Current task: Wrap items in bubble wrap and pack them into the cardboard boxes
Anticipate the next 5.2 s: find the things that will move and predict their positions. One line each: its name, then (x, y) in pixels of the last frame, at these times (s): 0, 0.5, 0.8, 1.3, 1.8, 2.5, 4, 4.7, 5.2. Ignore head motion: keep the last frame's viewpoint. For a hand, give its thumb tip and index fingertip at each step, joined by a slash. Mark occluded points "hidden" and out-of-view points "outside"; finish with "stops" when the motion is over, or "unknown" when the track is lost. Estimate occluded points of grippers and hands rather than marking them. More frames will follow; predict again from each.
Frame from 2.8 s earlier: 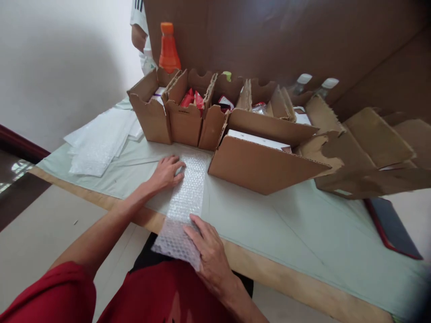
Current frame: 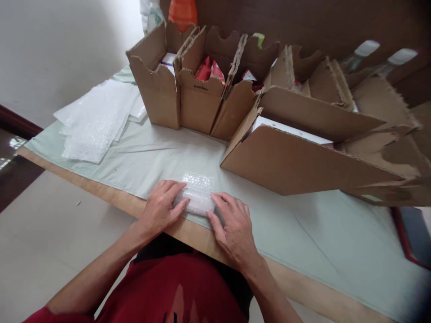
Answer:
bubble wrap strip: (197, 196) (190, 208) (217, 223) (429, 151) (398, 148) (368, 151) (317, 197) (326, 178) outside
cardboard box holding a white carton: (298, 148) (298, 148) (298, 148) (298, 148) (298, 148) (298, 148) (253, 186) (260, 166) (420, 261)
left hand: (185, 197)/(187, 186) (181, 208)/(170, 181) (209, 218)/(200, 184) (225, 215)/(230, 205) (229, 226)/(242, 217) (230, 229)/(243, 223) (216, 193)/(200, 171) (222, 187)/(203, 166) (332, 207)/(324, 175)
right hand: (211, 212)/(207, 197) (205, 214)/(198, 204) (237, 233)/(224, 217) outside outside (373, 147)/(354, 153) (304, 226)/(313, 197) (305, 216)/(310, 191) (363, 317)/outside

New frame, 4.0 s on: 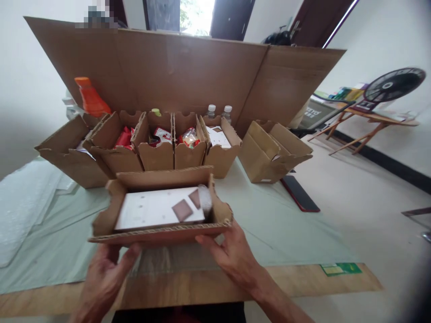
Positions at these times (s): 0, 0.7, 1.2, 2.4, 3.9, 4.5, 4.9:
bubble wrap strip: (205, 199) (200, 186) (300, 237) (262, 170) hidden hidden hidden
cardboard box holding a white carton: (163, 211) (160, 195) (271, 212) (258, 162) (251, 148) stops
cardboard box holding a white carton: (220, 145) (220, 145) (220, 145) (220, 145) (244, 187) (204, 208) (186, 199)
left hand: (137, 230)/(129, 216) (140, 222)/(128, 211) (229, 200)/(221, 179) (241, 233)/(245, 207) (201, 220)/(209, 218) (175, 232)/(167, 218) (164, 228)/(156, 217)
right hand: (198, 224)/(201, 201) (194, 217)/(198, 198) (275, 272)/(310, 255) (257, 187)/(265, 182) (265, 225)/(261, 221) (243, 254)/(240, 227) (238, 191)/(237, 183)

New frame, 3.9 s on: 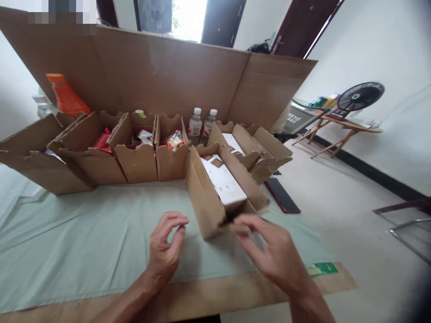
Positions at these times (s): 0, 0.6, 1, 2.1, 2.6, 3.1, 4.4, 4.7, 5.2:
bubble wrap strip: (8, 187) (8, 187) (8, 187) (8, 187) outside (18, 250) (158, 243) (162, 241) (164, 239)
cardboard box holding a white carton: (222, 190) (183, 213) (166, 203) (175, 179) stops
left hand: (179, 226)/(187, 224) (151, 239)/(144, 224) (140, 236)/(134, 224) (67, 269)/(80, 251) outside (94, 253)/(105, 258) (132, 283)/(139, 276) (161, 263)/(167, 238) (151, 273)/(154, 241)
right hand: (241, 229)/(239, 225) (221, 261)/(220, 232) (221, 194)/(220, 186) unknown

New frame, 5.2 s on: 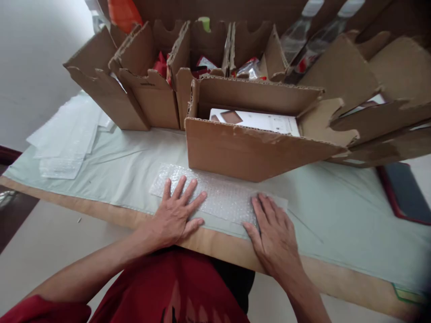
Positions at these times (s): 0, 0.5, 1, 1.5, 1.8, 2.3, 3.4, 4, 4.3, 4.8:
bubble wrap strip: (218, 197) (220, 202) (221, 206) stops
left hand: (201, 219)/(205, 195) (190, 209)/(194, 191) (221, 232)/(235, 212) (214, 246)/(244, 244) (245, 282)/(259, 241) (248, 275)/(264, 243) (210, 242)/(247, 245) (214, 237)/(246, 230) (214, 225)/(242, 223) (221, 231)/(251, 232)
right hand: (246, 219)/(252, 196) (251, 219)/(250, 200) (230, 223)/(221, 215) (241, 247)/(237, 258) (234, 239)/(228, 251) (232, 236)/(227, 244) (237, 255)/(234, 266) (231, 245)/(223, 250) (232, 239)/(223, 247) (236, 245)/(227, 252)

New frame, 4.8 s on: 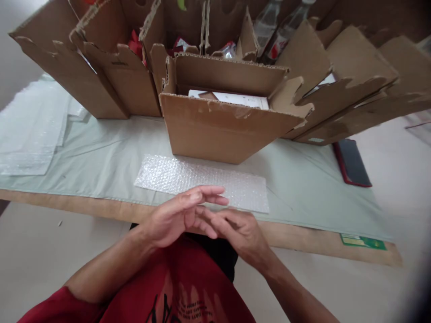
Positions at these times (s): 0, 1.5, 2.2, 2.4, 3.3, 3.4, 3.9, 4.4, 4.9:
bubble wrap strip: (202, 180) (202, 180) (206, 183) (206, 183) (157, 191) (153, 191) (148, 167) (145, 167) (143, 167)
left hand: (203, 199)/(230, 198) (210, 213)/(234, 212) (162, 191)/(166, 184) (141, 172)/(136, 167) (144, 128)/(147, 116) (133, 155)/(144, 144) (135, 196)/(138, 180) (137, 197)/(131, 174) (135, 193)/(140, 181)
right hand: (219, 215)/(212, 223) (224, 216)/(219, 226) (267, 190)/(261, 195) (261, 181)/(262, 178) (166, 236)/(159, 221) (165, 235)/(161, 219) (169, 192)/(171, 172) (164, 201)/(152, 196) (160, 188)/(152, 182)

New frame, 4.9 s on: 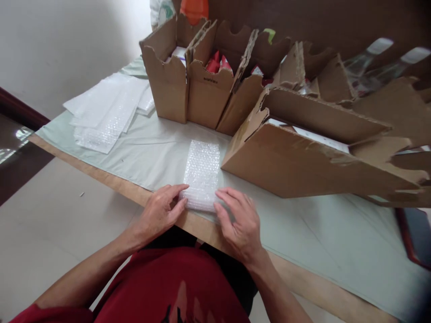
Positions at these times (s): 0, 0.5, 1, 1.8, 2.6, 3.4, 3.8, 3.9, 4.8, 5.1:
bubble wrap strip: (201, 178) (202, 176) (199, 180) (200, 181) (370, 226) (272, 127) (269, 136) (277, 129) (272, 102) (264, 175)
cardboard box holding a white carton: (306, 148) (306, 148) (306, 148) (306, 148) (306, 148) (321, 149) (353, 140) (353, 140) (360, 130) (381, 220)
left hand: (183, 198)/(188, 187) (187, 204)/(194, 190) (190, 196)/(193, 181) (188, 197)/(188, 185) (259, 190)/(281, 155) (260, 146)/(271, 147) (256, 155)/(268, 113) (251, 157)/(254, 115) (257, 161)/(242, 144) (260, 203)/(254, 186)
right hand: (216, 204)/(209, 196) (207, 202)/(196, 194) (204, 205)/(200, 195) (209, 188)/(204, 180) (392, 208)/(373, 200) (272, 115)/(271, 128) (271, 116)/(269, 123) (307, 113)/(296, 118) (401, 206)/(381, 193) (402, 265)/(384, 253)

